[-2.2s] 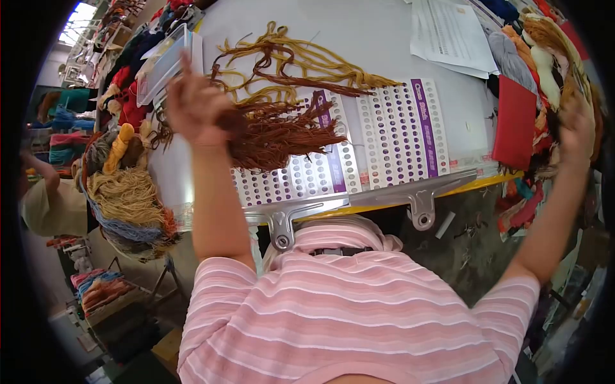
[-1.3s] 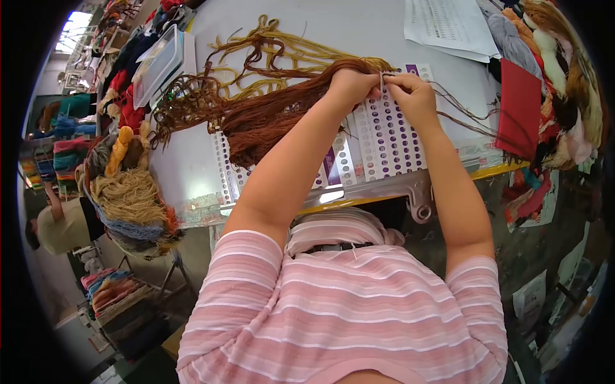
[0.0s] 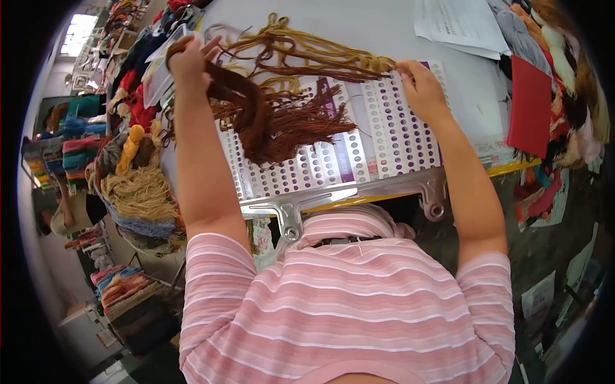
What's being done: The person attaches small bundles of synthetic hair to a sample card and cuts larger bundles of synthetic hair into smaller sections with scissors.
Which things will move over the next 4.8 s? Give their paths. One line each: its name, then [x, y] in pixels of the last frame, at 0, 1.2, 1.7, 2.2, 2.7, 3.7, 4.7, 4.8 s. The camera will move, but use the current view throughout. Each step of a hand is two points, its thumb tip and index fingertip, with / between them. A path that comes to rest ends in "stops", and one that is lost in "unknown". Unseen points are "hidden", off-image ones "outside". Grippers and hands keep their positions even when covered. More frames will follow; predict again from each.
dark brown hair bundle: [252, 108] [286, 118] [287, 114] [259, 128] [262, 94] [278, 97] stops
thin bunch of brown strands: hidden [307, 98] [310, 88] [441, 104] [449, 107] [475, 117] [462, 110] [461, 110]
left hand: [198, 37]/[197, 36] [275, 75]/[342, 60] [273, 66]/[328, 55] [135, 124]/[137, 110] [348, 58]/[358, 47] [339, 44]/[344, 45] [357, 62]/[350, 60] [360, 66]/[351, 63]
right hand: [406, 74]/[401, 67] [317, 98]/[305, 94] [323, 83]/[311, 83] [602, 134]/[598, 116] [494, 58]/[485, 53] [422, 81]/[421, 68] [410, 78]/[411, 66] [409, 80]/[411, 67]

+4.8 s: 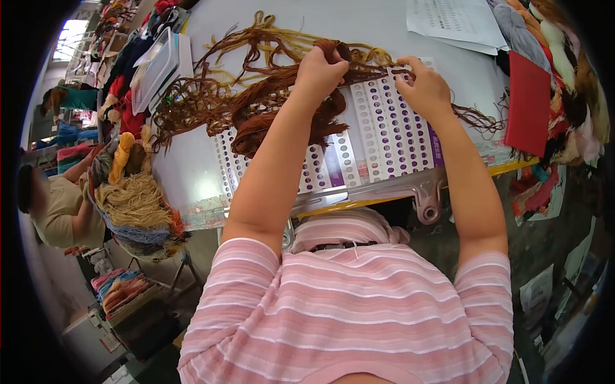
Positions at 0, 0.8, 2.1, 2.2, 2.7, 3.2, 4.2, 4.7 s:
dark brown hair bundle: [263, 106] [312, 102] [266, 100] [263, 102] [279, 102] [260, 113] [243, 97] [261, 127]
thin bunch of brown strands: [455, 109] [457, 109] [312, 52] [309, 53] hidden hidden hidden hidden
thin bunch of brown strands: hidden hidden hidden hidden hidden [289, 96] [286, 102] [354, 129]
left hand: [348, 65]/[339, 62] [292, 45]/[296, 45] [191, 40]/[185, 48] [190, 39]/[185, 43] [258, 41]/[315, 28] [255, 64]/[290, 49] [262, 99]/[277, 37] [231, 141]/[259, 113]
right hand: [401, 78]/[402, 64] [405, 81]/[402, 62] [409, 72]/[406, 63] [409, 71]/[407, 63] [301, 74]/[301, 65] [303, 85]/[294, 95] [296, 115]/[288, 107] [407, 119]/[393, 119]

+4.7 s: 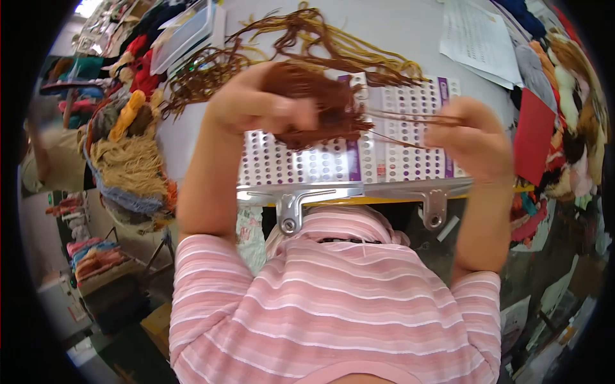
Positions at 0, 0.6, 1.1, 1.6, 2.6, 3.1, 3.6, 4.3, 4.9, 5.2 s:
dark brown hair bundle: [317, 101] [298, 110] [313, 87] [308, 94] [309, 98] [286, 67] [245, 77] [158, 209] [179, 247] [189, 228]
thin bunch of brown strands: [408, 120] [463, 117] [484, 117] [482, 125] [374, 53] hidden hidden hidden hidden hidden
left hand: [285, 106]/[317, 87] [240, 17]/[247, 12] [436, 91]/[433, 92] [420, 69]/[413, 72] [297, 12]/[288, 15] outside/[427, 9] [133, 107]/[138, 83] [108, 295]/[104, 285] [151, 264]/[151, 261] [176, 235]/[176, 233]
right hand: [454, 121]/[443, 118] [597, 149]/[597, 136] [440, 88]/[439, 89] [446, 94]/[445, 87] [453, 86]/[448, 82] [352, 63]/outside [207, 120]/[223, 97] [156, 247]/[158, 243] [254, 163]/[256, 151] [285, 161]/[287, 151]

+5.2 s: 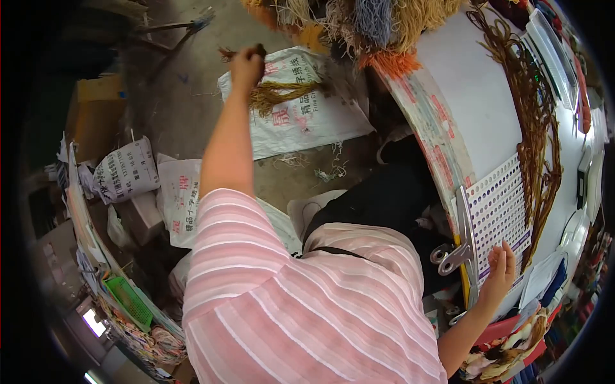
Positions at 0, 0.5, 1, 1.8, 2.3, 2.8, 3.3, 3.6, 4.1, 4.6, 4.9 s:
dark brown hair bundle: [252, 54] [295, 79] [295, 79] hidden hidden hidden hidden hidden hidden hidden hidden
orange hair bundle: hidden hidden outside [496, 380] outside outside outside outside outside outside outside
left hand: [259, 54]/[259, 51] [356, 177]/[353, 172] [344, 176]/[341, 169] [448, 219]/[451, 209] [429, 220]/[433, 210] [331, 179]/[338, 173] [476, 382]/[485, 371] outside outside outside outside
right hand: [505, 253]/[505, 243] [514, 267]/[517, 256] [503, 337]/[507, 335] [486, 379]/outside outside unknown

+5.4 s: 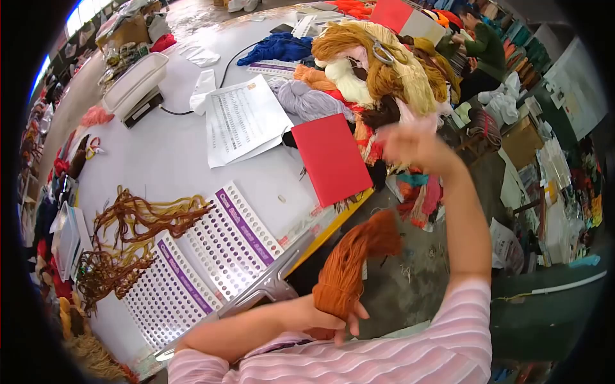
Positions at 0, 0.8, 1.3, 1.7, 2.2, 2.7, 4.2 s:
orange hair bundle: [348, 264] [324, 305] [338, 318] [352, 310] [386, 319] [366, 309] [436, 334]
large scissors with gold and silver handles: [381, 51] [419, 76] [394, 345] [363, 346] [371, 335] [375, 344] outside
left hand: [341, 328]/[363, 315] [334, 311]/[344, 309] [350, 332]/[368, 315] [355, 324]/[341, 320] [362, 331]/[397, 291] [352, 326]/[360, 305] [389, 281]/[443, 293]
right hand: [396, 156]/[386, 140] [419, 83]/[431, 82] [404, 378]/[382, 331] [371, 369]/[345, 341] [374, 370]/[348, 319] [372, 362]/[347, 342] [461, 369]/[496, 337]

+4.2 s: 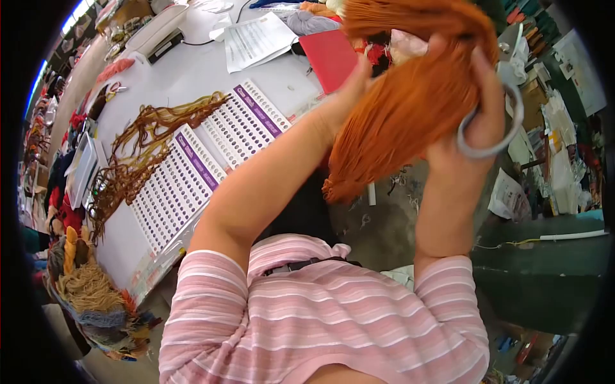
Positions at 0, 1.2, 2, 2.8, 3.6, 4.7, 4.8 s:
orange hair bundle: [418, 86] [357, 129] [406, 123] [406, 128] [361, 146] [346, 126] [343, 124]
large scissors with gold and silver handles: [502, 91] [377, 195] [472, 109] [415, 157] [441, 180] [391, 194] [389, 195]
left hand: [367, 55]/[418, 72] [349, 103]/[373, 131] [384, 46]/[430, 80] [450, 71]/[464, 42] [392, 158]/[386, 160] [368, 139]/[364, 133] [368, 139]/[363, 134]
right hand: [446, 78]/[456, 43] [405, 222]/[355, 208] [430, 96]/[429, 84] [384, 168]/[393, 143] [397, 174]/[405, 159] [410, 207]/[370, 216] [410, 208]/[370, 218]

